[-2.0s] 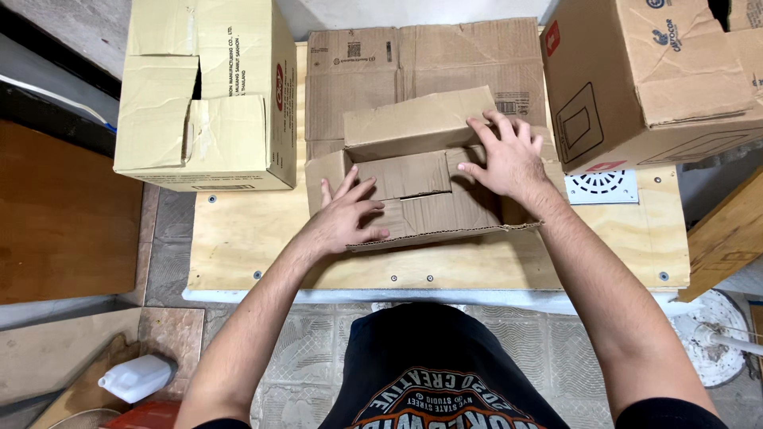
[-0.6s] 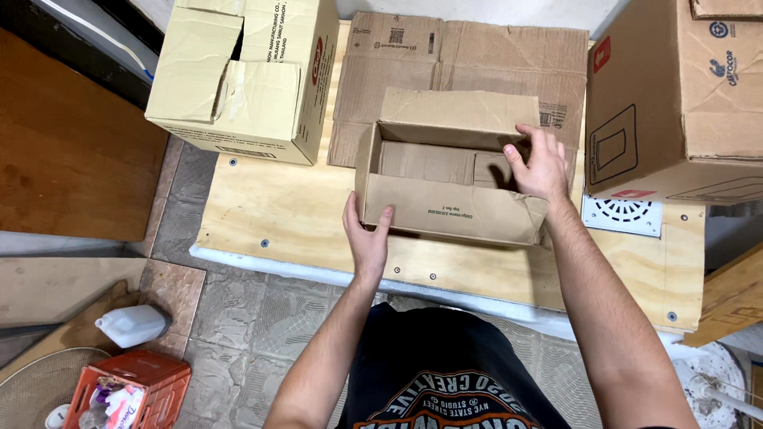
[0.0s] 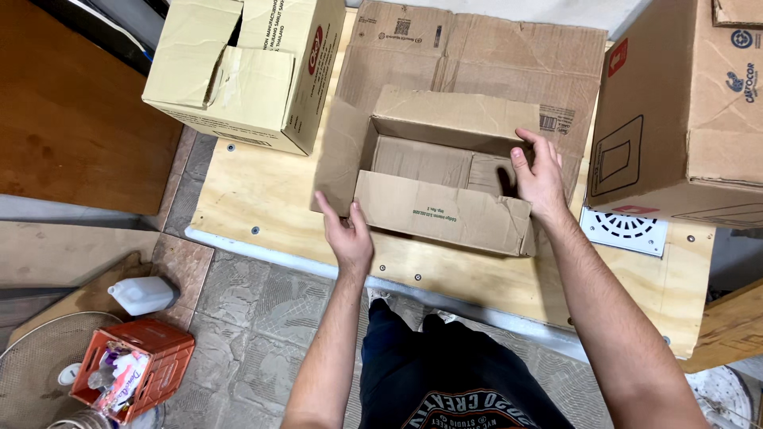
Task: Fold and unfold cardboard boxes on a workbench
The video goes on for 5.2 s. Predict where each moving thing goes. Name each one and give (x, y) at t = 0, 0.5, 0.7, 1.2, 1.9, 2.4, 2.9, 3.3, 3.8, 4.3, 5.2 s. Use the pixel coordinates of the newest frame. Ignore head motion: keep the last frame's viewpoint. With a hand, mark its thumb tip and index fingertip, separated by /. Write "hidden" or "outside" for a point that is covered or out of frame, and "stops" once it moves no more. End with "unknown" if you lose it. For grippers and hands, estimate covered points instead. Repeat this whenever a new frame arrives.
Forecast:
small cardboard box with green print: (444, 176) (459, 172) (459, 173) (462, 189) (462, 204) (435, 216) (440, 215) (439, 202) (436, 201) (458, 195) (444, 176)
left hand: (352, 204)/(313, 191) (387, 226)/(398, 222) (382, 228)/(398, 225) (399, 230)/(394, 213) (559, 226)/(592, 229) (533, 201)/(541, 224) (502, 189)/(512, 209) (461, 195)/(479, 190) (387, 191)/(370, 153) (319, 167)/(339, 148) (352, 191)/(347, 170)
right hand: (514, 149)/(518, 128) (536, 139)/(526, 132) (559, 134)/(556, 133) (518, 162)/(512, 161) (439, 252)/(456, 209) (440, 274)/(457, 211) (449, 251)/(456, 221) (436, 268)/(454, 201) (484, 184)/(533, 160) (616, 208)/(575, 186) (508, 216)/(521, 191)

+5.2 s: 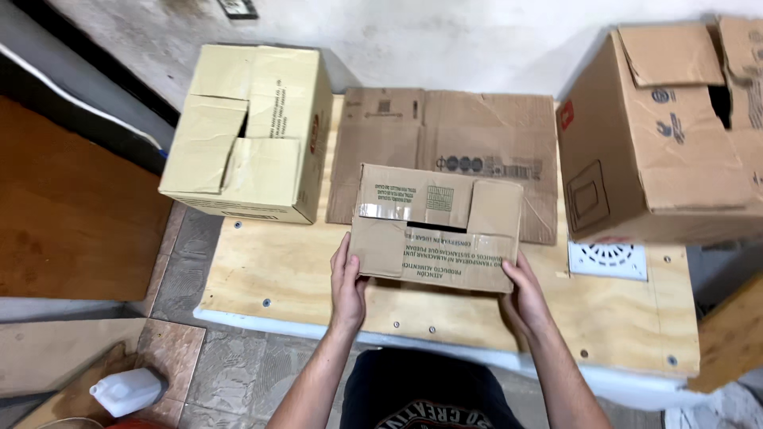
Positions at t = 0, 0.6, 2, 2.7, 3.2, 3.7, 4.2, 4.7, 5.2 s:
small cardboard box with green print: (438, 229) (316, 148) (230, 122) stops
brown cardboard box with barcode and QR code: (444, 149) (444, 149) (446, 161) (444, 217) (443, 223) (444, 221) (445, 220) (452, 216) (463, 214)
left hand: (356, 253)/(348, 234) (290, 225)/(238, 214) (395, 233)/(400, 207) (392, 292)/(392, 272) (402, 237)/(388, 218) (414, 267)/(417, 219) (420, 262)/(431, 229) (429, 227)/(443, 212) (418, 195)/(439, 184)
right hand: (502, 259)/(508, 235) (384, 196)/(376, 177) (446, 233)/(453, 207) (450, 296)/(455, 277) (450, 234)/(466, 231) (438, 264)/(450, 221) (445, 264)/(449, 232) (435, 257)/(435, 247) (430, 249)/(438, 241)

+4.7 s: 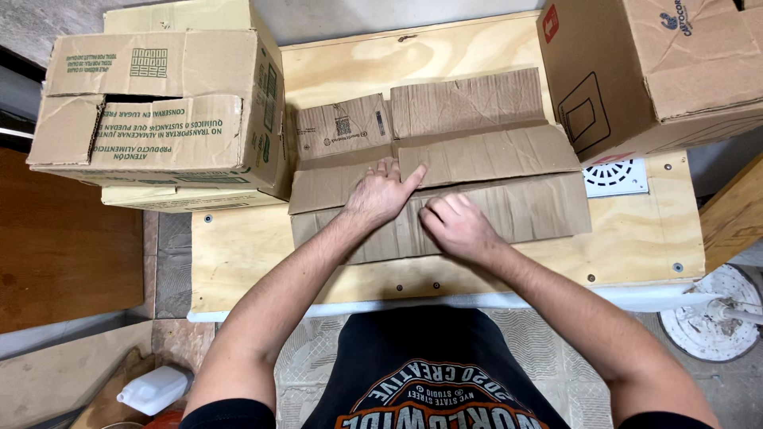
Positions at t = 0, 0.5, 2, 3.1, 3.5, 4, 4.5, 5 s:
brown cardboard box with barcode and QR code: (435, 167) (447, 164) (452, 184) (443, 189) (431, 205) (434, 212) (430, 225) (444, 197)
left hand: (413, 184)/(425, 165) (394, 153)/(415, 136) (392, 160)/(415, 138) (371, 148)/(386, 135) (332, 148)/(348, 133) (332, 172)/(323, 141) (334, 291)/(369, 263) (383, 269)/(371, 244)
right hand: (424, 216)/(423, 205) (418, 209)/(425, 198) (435, 228)/(435, 225) (458, 240)/(456, 240) (468, 268)/(488, 263) (488, 234)/(496, 221) (489, 133)/(489, 104) (512, 102)/(500, 91)

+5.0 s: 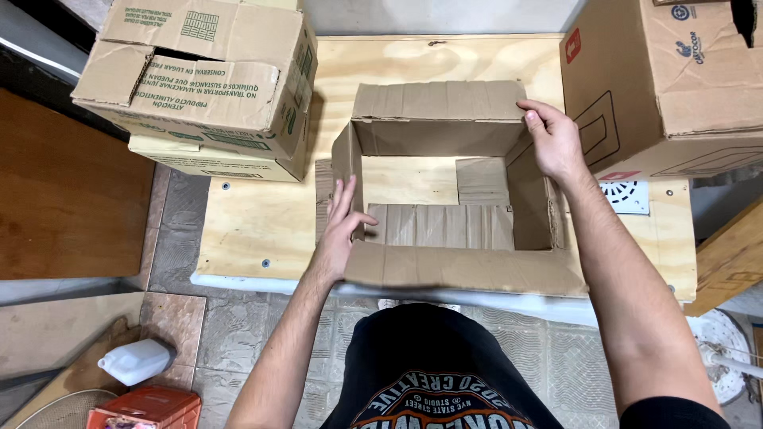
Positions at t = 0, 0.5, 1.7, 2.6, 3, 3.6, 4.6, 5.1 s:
brown cardboard box with barcode and QR code: (453, 193) (448, 175) (454, 181) (460, 187) (449, 182) (451, 193) (442, 203) (448, 218)
left hand: (387, 253)/(378, 228) (382, 218)/(352, 193) (403, 253)/(389, 237) (411, 256)/(396, 229) (418, 250)/(390, 220) (542, 157)/(577, 137) (542, 167)/(547, 157) (519, 158)/(533, 163)
right hand: (529, 112)/(518, 101) (528, 112)/(520, 103) (526, 113)/(522, 102) (483, 166)/(487, 156) (426, 260)/(428, 190) (432, 225)/(450, 179) (432, 239)/(462, 198) (449, 253)/(479, 215)

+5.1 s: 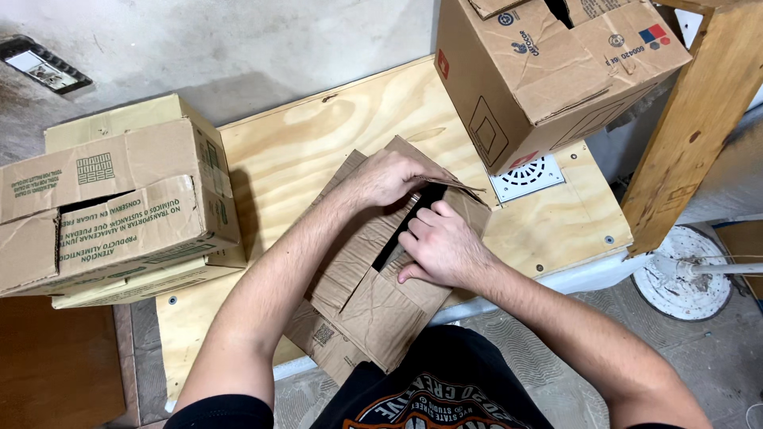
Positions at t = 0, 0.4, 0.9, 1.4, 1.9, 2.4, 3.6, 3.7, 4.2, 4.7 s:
brown cardboard box with barcode and QR code: (387, 256) (386, 254) (381, 249) (390, 238) (380, 193) (379, 200) (385, 221) stops
left hand: (428, 181)/(443, 181) (422, 200)/(446, 199) (375, 266)/(363, 232) (332, 279)/(285, 255) (323, 284)/(293, 255) (317, 225)/(287, 210) (306, 293)/(291, 305) (302, 291)/(280, 284) (335, 234)/(327, 227) (355, 313)/(339, 265)
right hand: (399, 289)/(413, 244) (400, 276)/(426, 248) (402, 225)/(410, 180) (430, 192)/(458, 142) (497, 203)/(484, 199) (458, 171)/(470, 148) (488, 193)/(499, 165) (478, 195)/(485, 170) (427, 201)/(407, 184) (417, 172)/(413, 114)

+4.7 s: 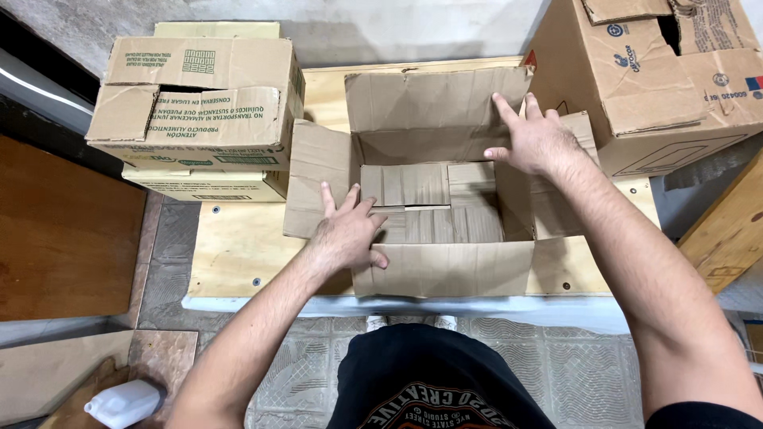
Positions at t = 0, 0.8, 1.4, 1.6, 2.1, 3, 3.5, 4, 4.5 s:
brown cardboard box with barcode and QR code: (439, 191) (441, 191) (439, 173) (440, 171) (443, 170) (450, 179) (441, 181) (433, 209) (434, 205)
left hand: (385, 267)/(382, 221) (342, 266)/(356, 241) (352, 240)/(339, 221) (367, 231)/(336, 222) (367, 229)/(358, 223) (403, 246)/(387, 229) (427, 237)/(414, 217) (518, 166)/(524, 149) (518, 161)/(512, 162)
right hand: (483, 155)/(496, 100) (492, 132)/(488, 99) (495, 130)/(488, 99) (495, 131)/(489, 100) (496, 130)/(490, 100) (503, 90)/(481, 114) (420, 228)/(425, 180) (432, 221)/(437, 178) (435, 236)/(453, 187)

